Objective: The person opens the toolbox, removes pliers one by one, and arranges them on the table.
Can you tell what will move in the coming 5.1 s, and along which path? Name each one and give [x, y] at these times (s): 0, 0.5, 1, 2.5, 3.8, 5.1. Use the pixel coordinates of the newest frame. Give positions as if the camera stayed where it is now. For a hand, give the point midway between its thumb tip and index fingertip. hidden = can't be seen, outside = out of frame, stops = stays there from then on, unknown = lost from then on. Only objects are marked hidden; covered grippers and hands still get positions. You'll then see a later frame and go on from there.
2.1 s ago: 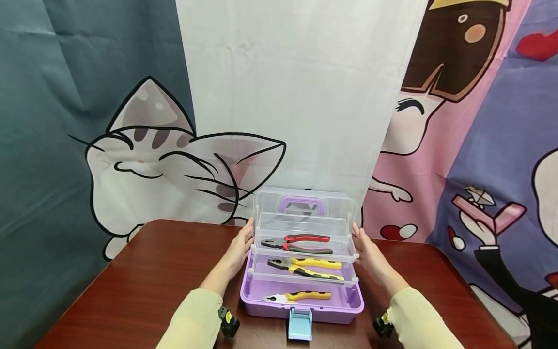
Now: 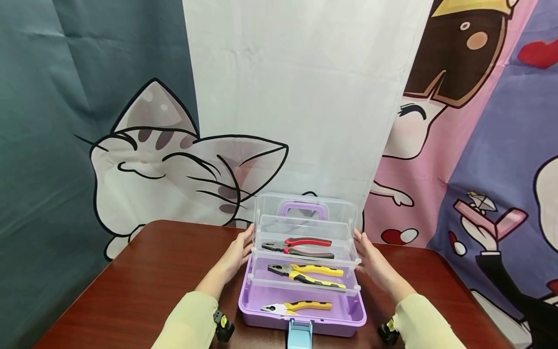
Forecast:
left hand: [250, 228] [251, 229] [251, 229] [252, 233] [251, 235] [255, 249]

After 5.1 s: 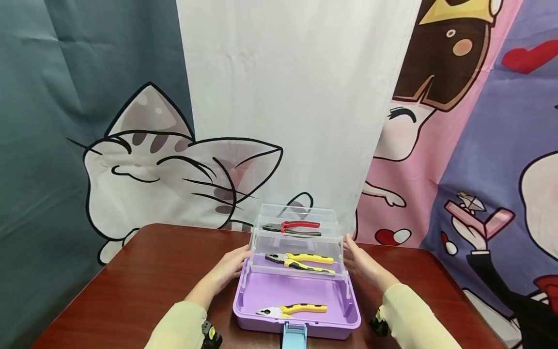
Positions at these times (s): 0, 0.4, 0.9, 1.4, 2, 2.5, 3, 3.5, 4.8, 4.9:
left hand: [250, 251] [246, 267] [245, 280] stops
right hand: [342, 240] [343, 238] [341, 237] [331, 236] [314, 235] [310, 234] [310, 236] [310, 236] [308, 229] [310, 230]

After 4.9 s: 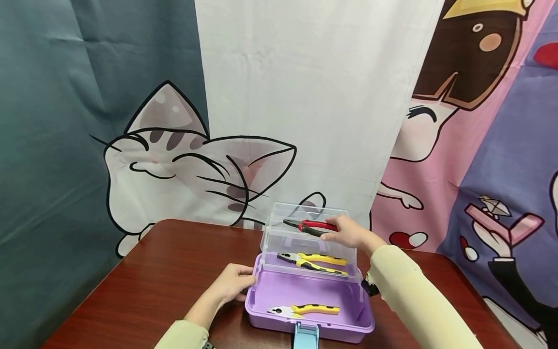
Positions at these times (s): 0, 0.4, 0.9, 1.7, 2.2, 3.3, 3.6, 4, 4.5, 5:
red and black pliers: [309, 227] [310, 225] [310, 224] [325, 221] [335, 225] [351, 231] [354, 234] [358, 236] [364, 241] [370, 244]
right hand: [322, 230] [323, 234] [322, 233] [333, 233] [345, 238] [362, 244] [365, 248] [369, 250] [374, 254] [380, 258]

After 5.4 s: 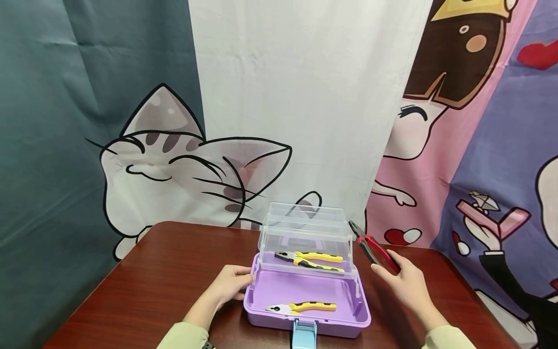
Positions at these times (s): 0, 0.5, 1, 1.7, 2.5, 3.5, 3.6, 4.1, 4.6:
red and black pliers: [371, 244] [374, 252] [377, 261] [380, 269] [381, 276] [376, 278] stops
right hand: [381, 258] [384, 267] [388, 277] [391, 285] [390, 290] [387, 304] stops

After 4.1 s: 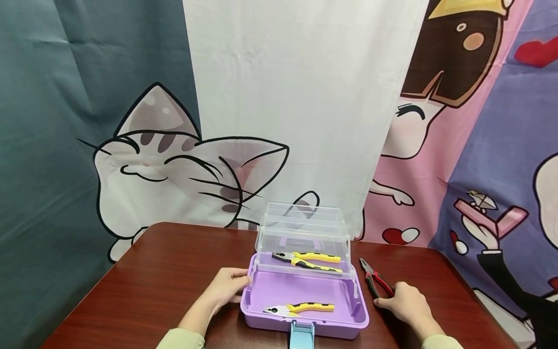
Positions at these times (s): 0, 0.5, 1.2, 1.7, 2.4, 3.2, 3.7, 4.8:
red and black pliers: [373, 278] [373, 278] [373, 279] [373, 278] [374, 278] [376, 301] stops
right hand: [385, 304] [384, 305] [383, 300] [380, 292] [377, 286] [370, 279] [364, 275] [344, 264]

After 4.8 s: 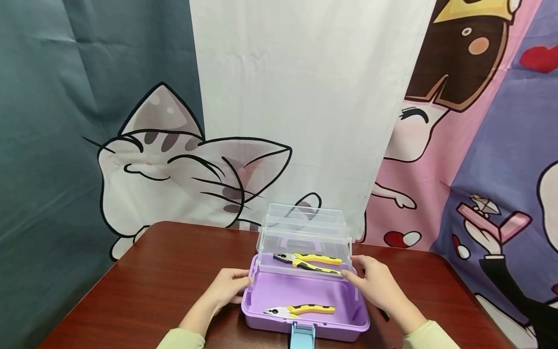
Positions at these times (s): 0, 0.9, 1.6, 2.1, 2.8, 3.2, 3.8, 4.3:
right hand: [346, 266] [337, 264] [333, 263] [331, 264] [326, 267] [323, 266] stops

